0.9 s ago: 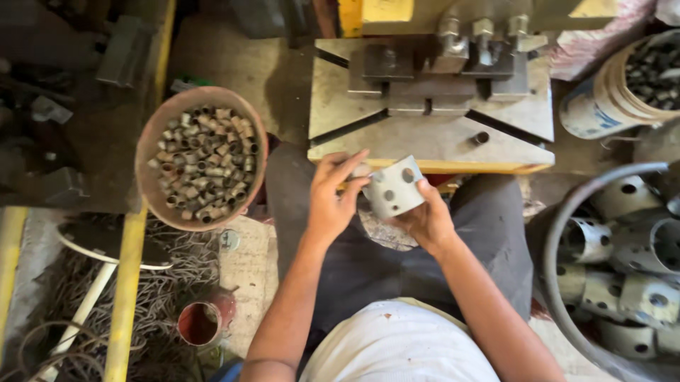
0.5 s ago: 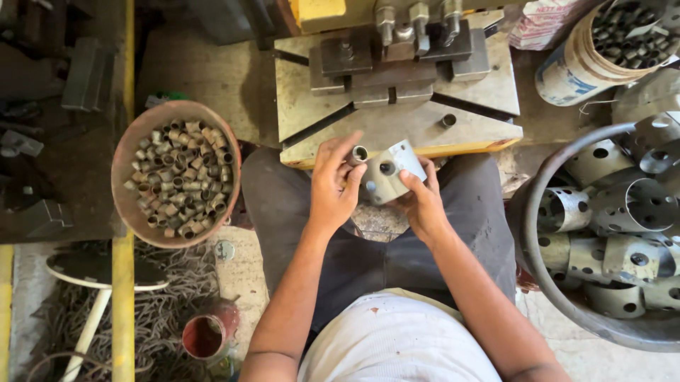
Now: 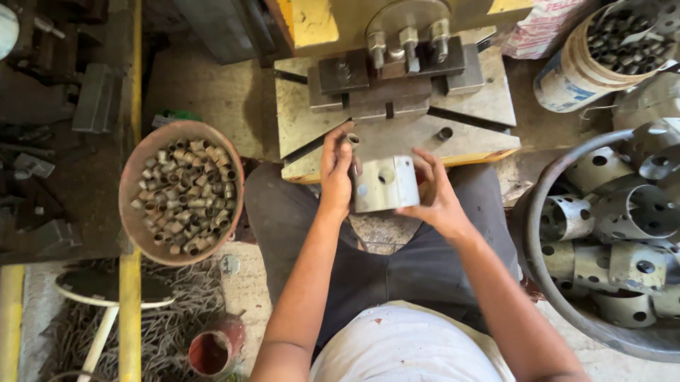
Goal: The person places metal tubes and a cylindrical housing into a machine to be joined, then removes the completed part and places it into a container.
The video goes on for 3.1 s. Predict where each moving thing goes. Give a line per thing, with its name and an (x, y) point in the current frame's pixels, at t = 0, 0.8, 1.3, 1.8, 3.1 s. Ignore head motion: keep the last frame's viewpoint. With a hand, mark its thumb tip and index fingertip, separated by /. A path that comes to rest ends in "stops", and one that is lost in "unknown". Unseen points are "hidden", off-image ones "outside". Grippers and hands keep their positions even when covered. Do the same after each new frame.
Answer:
perforated cylindrical metal housing: (385, 184) (408, 82) (405, 82) (400, 80) (396, 79)
left hand: (347, 144)/(349, 128) (394, 66)/(377, 51) (398, 59)/(386, 51) (394, 53)/(382, 51) (365, 65)/(352, 51)
right hand: (395, 212)/(413, 146) (414, 86)/(421, 63) (410, 85)/(416, 63) (410, 86)/(417, 57) (409, 83)/(416, 54)

